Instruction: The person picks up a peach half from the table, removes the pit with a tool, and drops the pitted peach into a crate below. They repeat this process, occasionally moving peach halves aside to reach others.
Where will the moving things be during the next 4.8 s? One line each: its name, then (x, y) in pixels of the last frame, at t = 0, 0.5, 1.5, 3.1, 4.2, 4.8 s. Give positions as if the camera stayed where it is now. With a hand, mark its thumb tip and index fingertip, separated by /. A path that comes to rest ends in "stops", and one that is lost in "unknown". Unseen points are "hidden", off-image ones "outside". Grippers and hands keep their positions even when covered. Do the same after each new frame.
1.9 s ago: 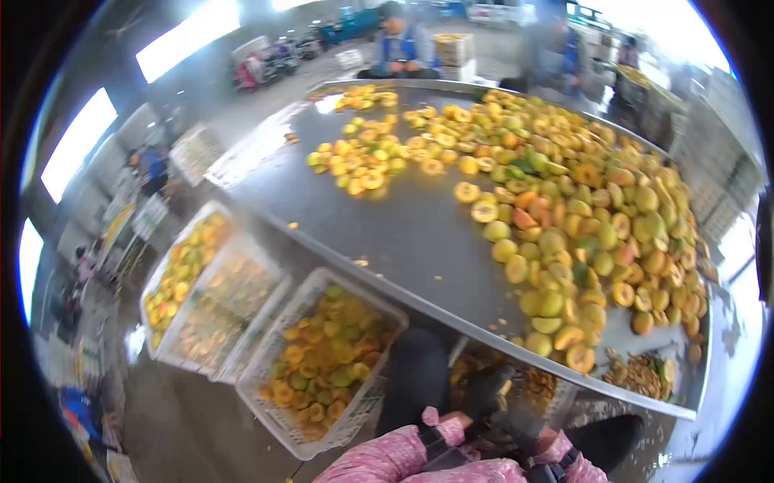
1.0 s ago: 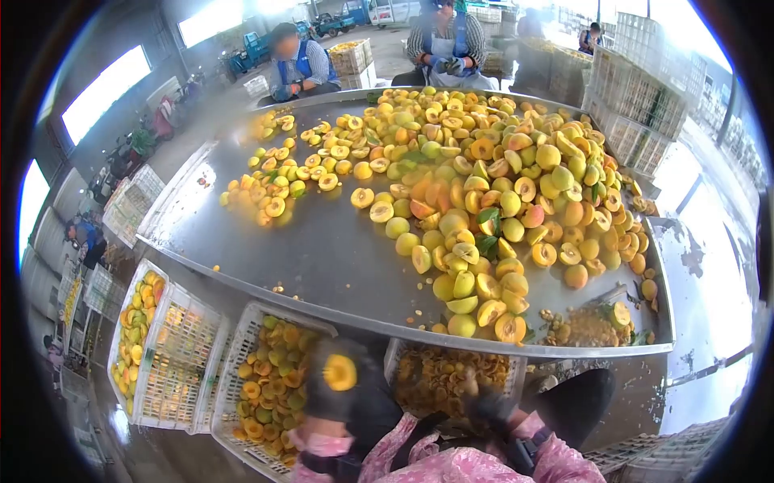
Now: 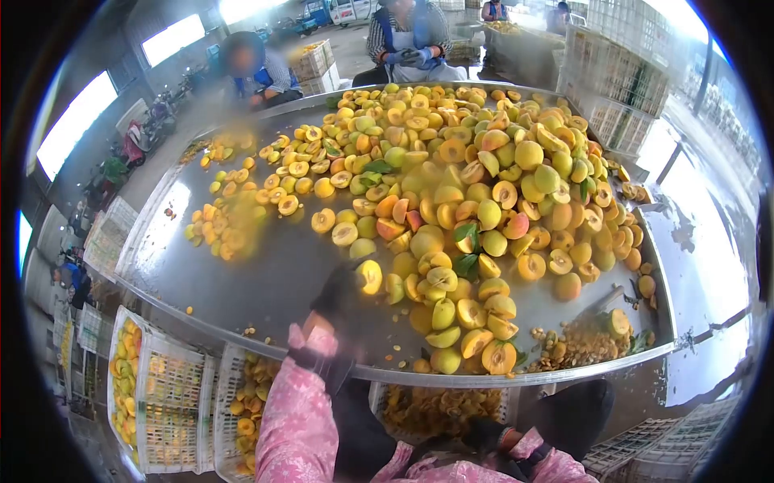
pitting tool with wooden handle: (463, 408) (464, 408) (501, 398) (450, 413) (451, 418) (444, 422)
peach half: (368, 278) (400, 365) (474, 397) (431, 410) (435, 410) (437, 413)
left hand: (368, 283)/(377, 263) (376, 349)/(413, 340) (478, 419)/(482, 399) (416, 396)/(439, 386) (425, 396)/(451, 388) (451, 418)/(451, 403)
right hand: (463, 439)/(465, 433) (455, 437)/(450, 418) (488, 412)/(480, 399) (441, 434)/(439, 413) (448, 440)/(451, 414) (432, 445)/(432, 416)

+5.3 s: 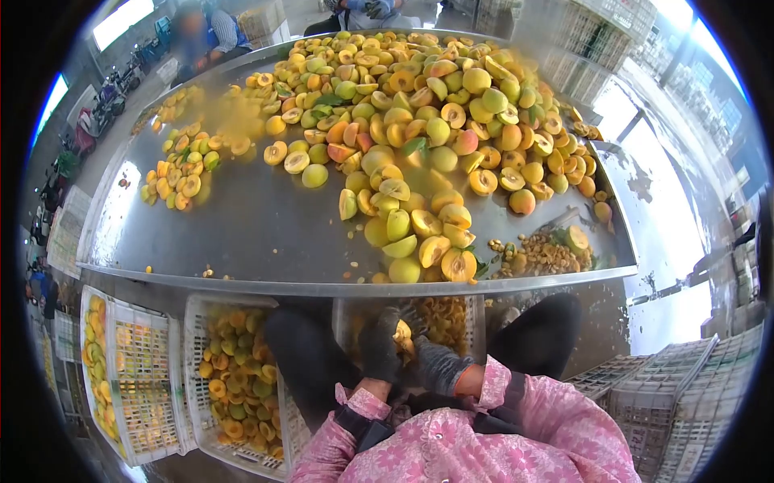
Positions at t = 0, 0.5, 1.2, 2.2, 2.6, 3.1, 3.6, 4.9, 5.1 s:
pitting tool with wooden handle: (406, 345) (408, 351) (413, 358) (443, 353) (440, 355) (446, 344) (458, 304) (436, 332) (431, 334)
peach half: (402, 333) (403, 337) (411, 343) (266, 341) hidden hidden hidden hidden hidden
peach half: (347, 204) (347, 204) (347, 204) (347, 204) (347, 204) (346, 221) (407, 290) (415, 323) (412, 324)
left hand: (400, 321)/(397, 313) (403, 324)/(410, 317) (410, 332)/(418, 324) (250, 325)/(265, 304) (291, 235)/(291, 211) (350, 225)/(352, 204) (396, 277)/(409, 261) (411, 301)/(432, 285) (403, 302)/(426, 289)
right hand: (402, 375)/(410, 352) (407, 367)/(403, 368) (411, 371)/(406, 372) (437, 372)/(443, 362) (440, 373)/(442, 359) (442, 361)/(444, 346) (444, 329)/(438, 305) (431, 357)/(433, 339) (425, 359)/(433, 341)

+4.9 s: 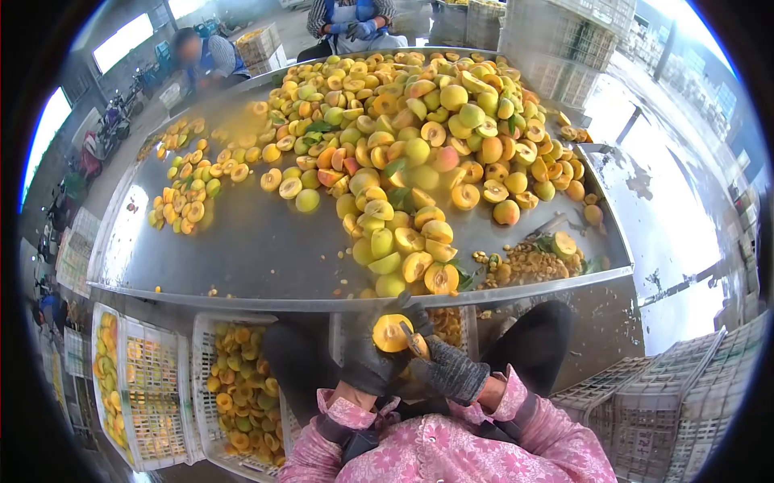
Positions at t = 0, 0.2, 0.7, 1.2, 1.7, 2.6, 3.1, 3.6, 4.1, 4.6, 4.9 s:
pitting tool with wooden handle: (416, 342) (412, 344) (409, 341) (405, 353) (406, 356) hidden hidden (454, 323) (445, 299) (434, 323) (417, 339)
peach half: (392, 333) (390, 334) (396, 332) (399, 338) (398, 343) (238, 350) hidden hidden hidden hidden hidden
greenish peach half: (382, 243) (382, 243) (382, 243) (382, 243) (382, 243) (382, 243) (383, 236) (376, 263) (420, 319) (391, 325) (396, 330)
left hand: (386, 312)/(407, 297) (381, 314)/(403, 302) (383, 316)/(406, 307) (412, 335)/(415, 318) (394, 330)/(407, 323) (225, 337)/(231, 327) (390, 242)/(381, 219) (370, 252)/(379, 244) (394, 311)/(398, 307) (405, 319)/(408, 296) (384, 309)/(408, 293)
right hand: (411, 365)/(415, 349) (406, 368)/(416, 351) (405, 366)/(399, 338) (394, 378)/(391, 349) (398, 379)/(400, 375) (414, 387)/(419, 372) (429, 383)/(432, 376) (439, 346)/(442, 324) (426, 325)/(421, 311) (418, 345)/(423, 328) (415, 362)/(415, 349)

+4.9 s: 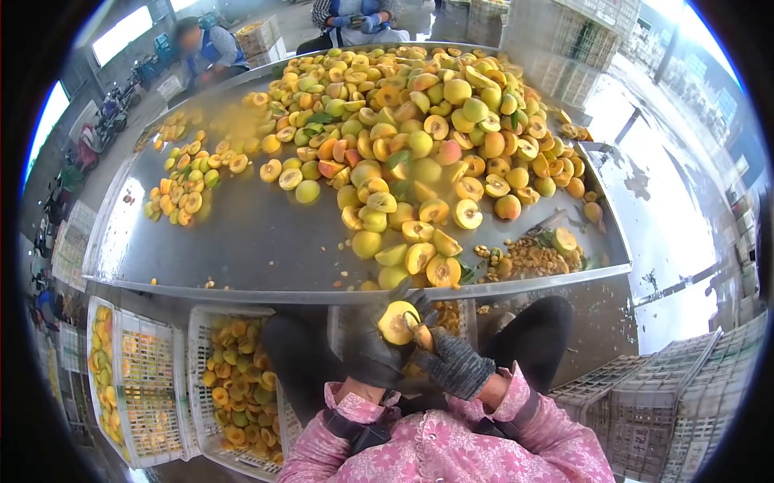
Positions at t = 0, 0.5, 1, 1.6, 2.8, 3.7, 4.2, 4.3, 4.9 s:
pitting tool with wooden handle: (420, 332) (412, 340) (406, 352) (396, 352) (423, 347) (426, 353) (446, 294) (443, 295) (419, 337)
greenish peach half: (398, 322) (401, 328) (398, 336) (392, 335) (391, 348) hidden hidden hidden hidden
peach half: (381, 202) (381, 202) (381, 202) (381, 202) (381, 202) (389, 194) (393, 286) (411, 300) (397, 323)
left hand: (388, 301)/(411, 285) (394, 313)/(413, 303) (413, 335)/(416, 316) (388, 326)/(397, 317) (393, 327)/(394, 322) (389, 205)/(392, 183) (389, 280)/(397, 268) (407, 302)/(410, 286) (392, 302)/(413, 296)
right hand: (418, 355)/(417, 342) (411, 364)/(401, 324) (400, 376)/(395, 357) (391, 372)/(391, 374) (419, 365)/(418, 362) (422, 366)/(426, 363) (431, 318)/(428, 307) (425, 317)/(425, 302) (419, 360)/(421, 338)

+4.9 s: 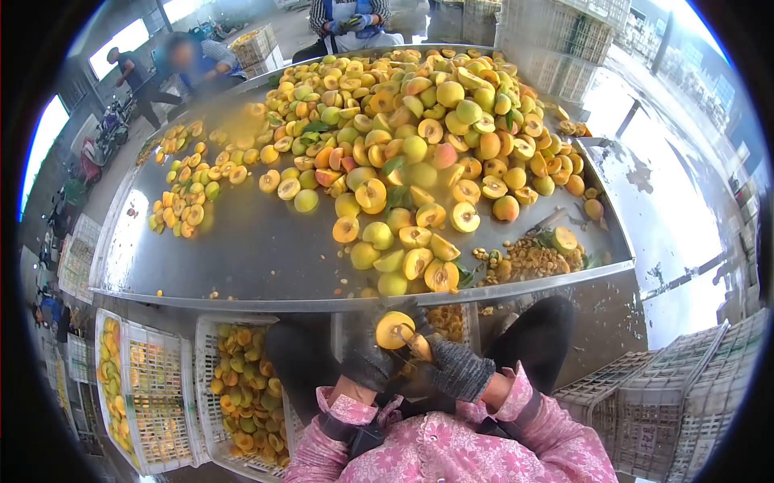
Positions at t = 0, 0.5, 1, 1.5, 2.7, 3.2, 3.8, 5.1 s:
pitting tool with wooden handle: (417, 343) (412, 341) (410, 352) hidden (402, 361) (409, 373) (414, 361) (439, 346)
peach half: (394, 330) (399, 331) (405, 339) (397, 342) (402, 350) (405, 357) (378, 347) hidden
left hand: (389, 309)/(409, 302) (388, 313)/(411, 304) (390, 323)/(398, 319) (382, 330)/(389, 328) (399, 334)/(403, 337) (404, 344)/(414, 344) (376, 330)/(389, 325) (319, 238)/(313, 227)
right hand: (417, 365)/(419, 344) (409, 362)/(404, 340) (402, 374)/(392, 356) (396, 362)/(396, 342) (405, 375)/(401, 375) (413, 401)/(409, 394) (411, 380)/(407, 379) (431, 373)/(431, 368)

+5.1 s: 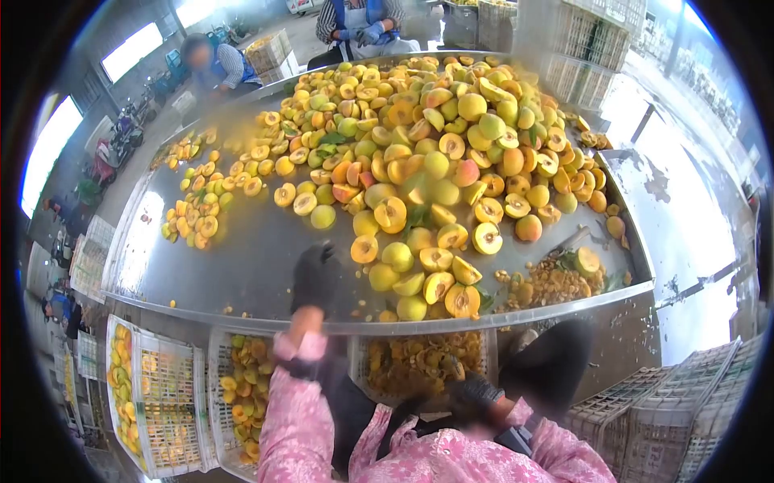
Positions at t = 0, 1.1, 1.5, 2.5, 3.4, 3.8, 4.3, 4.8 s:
pitting tool with wooden handle: (456, 368) (434, 362) (427, 364) (416, 373) (447, 384) (453, 382) (460, 369) (432, 366)
peach half: (364, 249) (411, 354) (415, 357) (409, 360) hidden hidden hidden hidden
peach half: (383, 277) (383, 277) (383, 277) (383, 277) (383, 277) (386, 271) (369, 315) (408, 356)
left hand: (336, 260)/(330, 248) (396, 326)/(424, 319) (393, 331)/(425, 323) (405, 348)/(413, 344) (275, 342)/(259, 331) (392, 278)/(386, 247) (356, 289)/(388, 282) (414, 341)/(424, 322)
right hand: (447, 395)/(447, 390) (429, 387)/(427, 361) (425, 388)/(415, 350) (405, 399)/(405, 384) (451, 404)/(455, 393) (452, 394)/(455, 388) (452, 392)/(454, 372) (433, 393)/(431, 368)

